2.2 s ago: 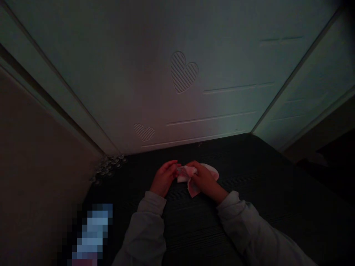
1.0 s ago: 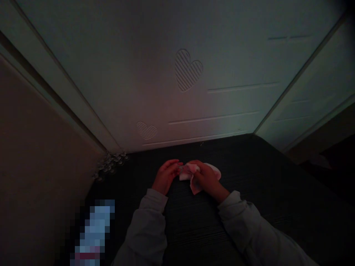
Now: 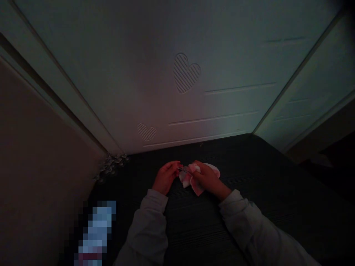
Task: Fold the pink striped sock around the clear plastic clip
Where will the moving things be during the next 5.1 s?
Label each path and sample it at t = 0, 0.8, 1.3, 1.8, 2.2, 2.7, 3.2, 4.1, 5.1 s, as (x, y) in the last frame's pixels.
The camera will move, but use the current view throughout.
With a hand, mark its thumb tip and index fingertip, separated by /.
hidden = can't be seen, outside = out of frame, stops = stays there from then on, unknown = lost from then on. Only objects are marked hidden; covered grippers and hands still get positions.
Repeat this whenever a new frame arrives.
right hand: (191, 170)/(191, 173) (190, 169)/(190, 176) (193, 169)/(189, 169) (190, 170)/(185, 169) (188, 171)/(183, 168) (192, 174)/(189, 174) (192, 175)/(187, 169) (190, 173)/(188, 171) (189, 176)/(189, 174)

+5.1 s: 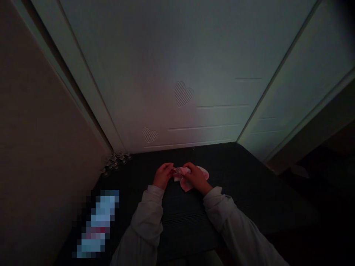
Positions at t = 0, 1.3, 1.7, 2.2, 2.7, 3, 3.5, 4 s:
pink striped sock: (190, 177) (189, 186) stops
clear plastic clip: (177, 171) (175, 179) (176, 180) (175, 178) (176, 179) (175, 179) (175, 182) (174, 182)
left hand: (173, 164)/(173, 164) (170, 174)/(170, 173) (172, 176)/(172, 173) (171, 174)/(171, 171) (172, 175)/(172, 171) (171, 175)/(171, 171) (170, 176)/(170, 173) (168, 174)/(167, 173)
right hand: (183, 172)/(183, 170) (182, 179)/(179, 178) (184, 178)/(180, 176) (183, 177)/(182, 180) (182, 177)/(179, 175) (183, 178)/(182, 182) (183, 180)/(181, 183) (180, 178)/(178, 181)

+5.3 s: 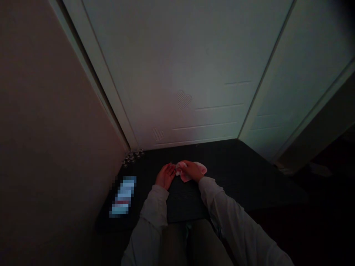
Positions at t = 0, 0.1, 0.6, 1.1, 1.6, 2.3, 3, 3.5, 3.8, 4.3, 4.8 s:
left hand: (168, 165)/(170, 165) (168, 165)/(170, 165) (170, 165)/(170, 165) (170, 166)/(169, 164) (170, 163)/(171, 163) (172, 158)/(173, 158) (174, 157)/(175, 157) stops
right hand: (181, 164)/(179, 166) (181, 164)/(179, 167) (181, 165)/(179, 168) (181, 166)/(179, 168) (181, 166)/(179, 166) (180, 162)/(178, 163) (184, 164)/(179, 161) (183, 162)/(184, 166) (183, 163)/(181, 159) (183, 161)/(180, 161) (182, 162)/(180, 162)

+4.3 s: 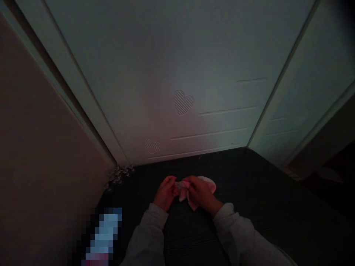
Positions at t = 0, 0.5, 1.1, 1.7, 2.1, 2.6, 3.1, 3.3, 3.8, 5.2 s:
left hand: (176, 179)/(175, 180) (176, 179)/(175, 180) (176, 178)/(176, 179) (175, 178)/(176, 180) (175, 179)/(177, 180) (175, 178)/(177, 180) (169, 175)/(175, 182) (171, 176)/(175, 183) (173, 177)/(175, 183) (174, 180)/(174, 180)

